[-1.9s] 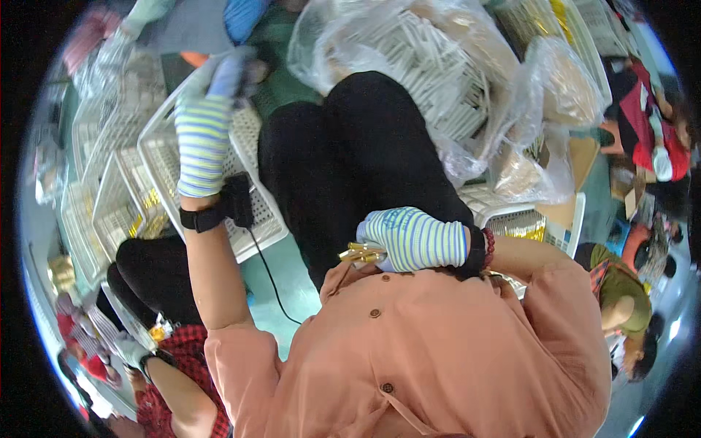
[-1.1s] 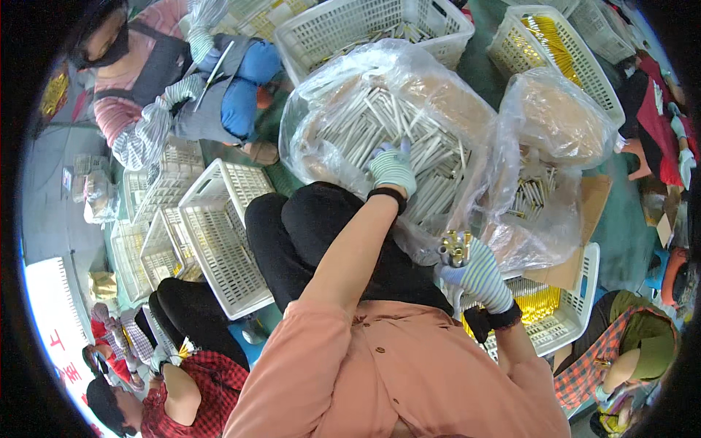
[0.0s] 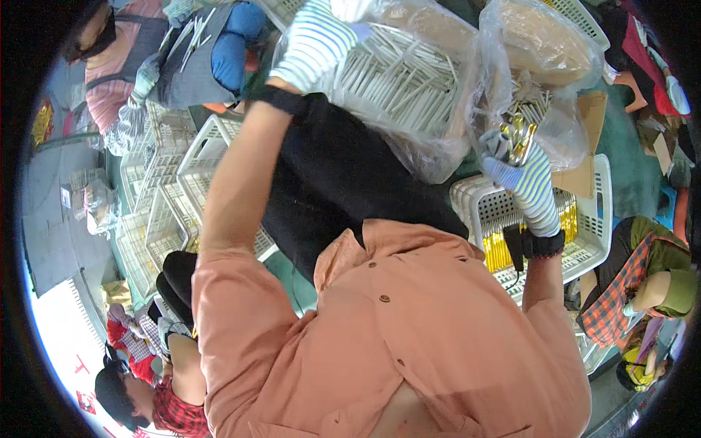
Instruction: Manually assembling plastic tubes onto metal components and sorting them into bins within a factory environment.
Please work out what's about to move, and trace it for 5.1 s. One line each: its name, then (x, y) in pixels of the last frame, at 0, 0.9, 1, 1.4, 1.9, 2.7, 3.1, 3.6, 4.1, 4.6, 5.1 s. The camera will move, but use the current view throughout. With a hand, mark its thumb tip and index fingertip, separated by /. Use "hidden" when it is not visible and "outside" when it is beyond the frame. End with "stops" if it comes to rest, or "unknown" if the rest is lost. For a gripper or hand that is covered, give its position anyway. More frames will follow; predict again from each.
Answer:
bunch of gold and silver metal components: (517, 137) (371, 76) (375, 77) hidden hidden hidden hidden hidden hidden hidden hidden
bunch of white plastic tubes: (350, 9) (393, 217) (390, 226) (382, 230) (390, 235) (365, 228) stops
white plastic tube: hidden hidden hidden hidden hidden hidden (303, 189) (284, 142) (287, 169) (320, 194) (359, 252)
gold and silver metal component: hidden hidden hidden hidden hidden hidden (370, 182) (319, 134) (328, 137) (337, 181) (403, 240)
left hand: outside (364, 246)/(369, 214) (364, 243)/(369, 212) (368, 256)/(368, 217) (368, 262)/(366, 220) (290, 190)/(308, 181) (253, 163)/(271, 143) (271, 157)/(293, 129) (288, 184)/(286, 172) (320, 208)/(311, 193) (355, 261)/(357, 243)
right hand: (488, 164)/(492, 151) (381, 98)/(384, 83) (389, 90)/(388, 75) (382, 70)/(381, 69) (391, 60)/(396, 62) (404, 76)/(413, 78) (366, 190)/(357, 179) (315, 169)/(317, 168) (336, 143)/(333, 128) (347, 187)/(348, 170) (390, 67)/(391, 66)

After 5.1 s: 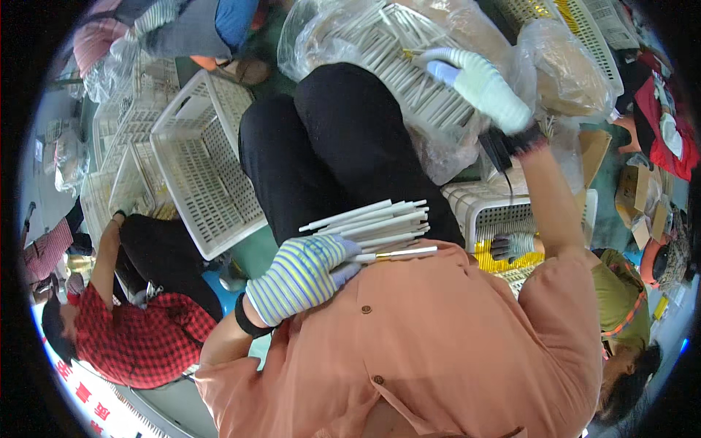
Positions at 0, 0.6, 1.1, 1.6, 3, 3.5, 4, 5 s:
white plastic tube: (361, 258) (341, 229) (323, 202) (311, 178) (289, 147) (257, 150) (288, 203) hidden
gold and silver metal component: (407, 253) (383, 222) (361, 194) (369, 174) (259, 82) (205, 89) (346, 206) hidden
white plastic tube: hidden hidden (340, 178) (334, 147) (306, 134) (304, 94) (310, 171) (362, 212)
gold and silver metal component: hidden hidden hidden (417, 81) (458, 21) (378, 111) (376, 142) (387, 211)
left hand: (356, 267)/(359, 249) (353, 224)/(346, 216) (340, 197)/(338, 179) (310, 179)/(316, 136) (302, 127)/(318, 123) (262, 120)/(275, 107) (288, 189)/(288, 161) (347, 223)/(345, 214)
right hand: (428, 75)/(424, 72) (435, 66)/(430, 62) (430, 89)/(422, 77) (444, 107)/(427, 104) (445, 29)/(427, 25) (350, 130)/(357, 127) (368, 161)/(367, 141) (380, 243)/(374, 218)

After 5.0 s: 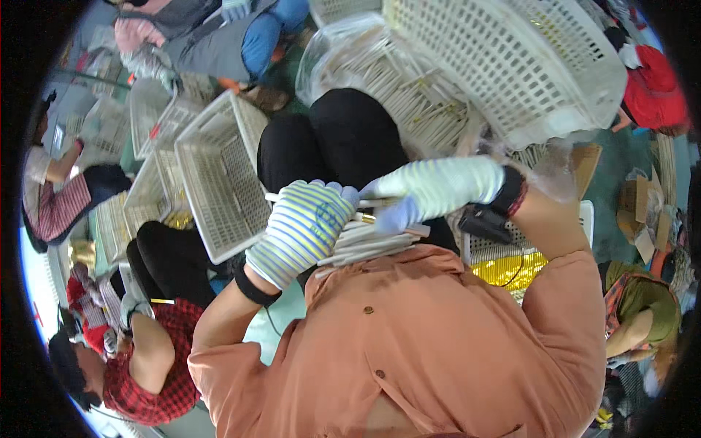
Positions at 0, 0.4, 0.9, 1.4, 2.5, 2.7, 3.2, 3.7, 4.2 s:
bunch of white plastic tubes: (370, 243) (370, 243) hidden hidden hidden (369, 242) (372, 223) (375, 232) (348, 247)
white perforated plastic basket: (506, 64) (506, 64) (512, 21) (491, 11) (284, 159) (253, 194) (235, 243) (213, 293) (224, 335)
left hand: (348, 215)/(346, 206) (381, 39)/(386, 33) outside (447, 1)/outside (174, 214)/(195, 171) (168, 279)/(175, 253) (209, 371)/(204, 350) (241, 414)/(239, 398) outside/(265, 427)
right hand: (376, 227)/(373, 212) (360, 213)/(359, 206) (359, 240)/(365, 227) (362, 243)/(362, 222) (369, 238)/(358, 222) (367, 238)/(359, 223) (454, 158)/(443, 146) (360, 232)/(348, 216) (356, 245)/(340, 229)

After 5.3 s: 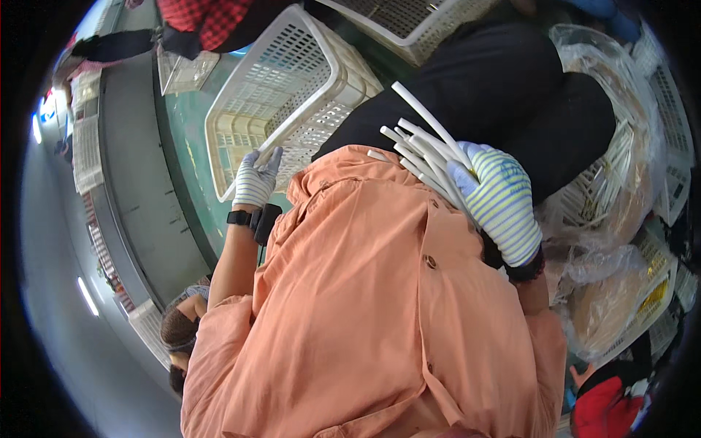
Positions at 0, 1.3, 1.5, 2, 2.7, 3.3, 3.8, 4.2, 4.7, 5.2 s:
bunch of white plastic tubes: (430, 164) (448, 145) stops
white perforated plastic basket: (290, 104) (287, 72) (287, 72) (287, 72) (287, 72) (287, 72) (287, 72) (287, 72) (284, 61) (292, 52)
few gold and silver metal components: hidden hidden hidden hidden hidden hidden hidden (594, 164) (616, 183) (569, 163)
left hand: (257, 153)/(273, 150) (419, 64)/(432, 65) (444, 114)/(463, 114) outside/(470, 2) (364, 59)/(384, 52) (337, 98)/(336, 98) (349, 86)/(350, 88) (321, 51)/(333, 66) (314, 22)/(316, 31) (310, 11)/(322, 32)
right hand: (453, 167)/(460, 149) (539, 158)/(536, 146) (548, 177)/(549, 165) (413, 81)/(418, 96) (408, 54)/(422, 48) (623, 161)/(618, 159) (591, 172)/(599, 175) (587, 166)/(599, 172) (606, 181)/(613, 182) (581, 178)/(581, 163)

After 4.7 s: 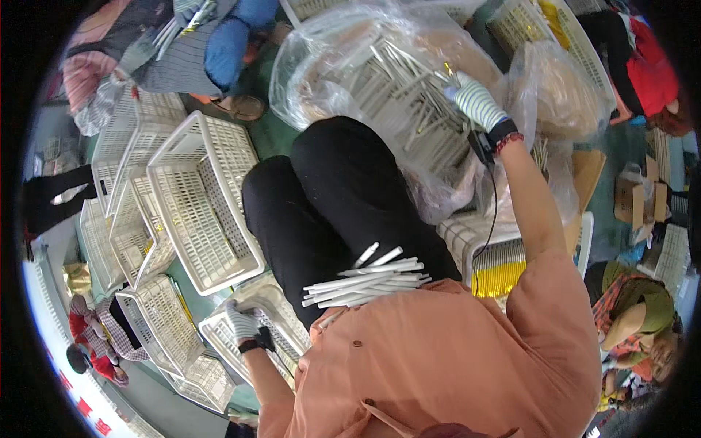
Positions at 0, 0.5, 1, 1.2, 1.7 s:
few gold and silver metal components: (448, 74) (421, 129) (440, 91) (424, 101) (414, 93)
left hand: (231, 299)/(239, 301) (222, 308)/(243, 303) (294, 291)/(295, 278) (350, 256)/(329, 250) (345, 246)/(339, 251)
right hand: (444, 88)/(446, 77) (437, 119)/(423, 114) (444, 102)/(445, 95) (429, 109)/(437, 97) (430, 106)/(432, 97)

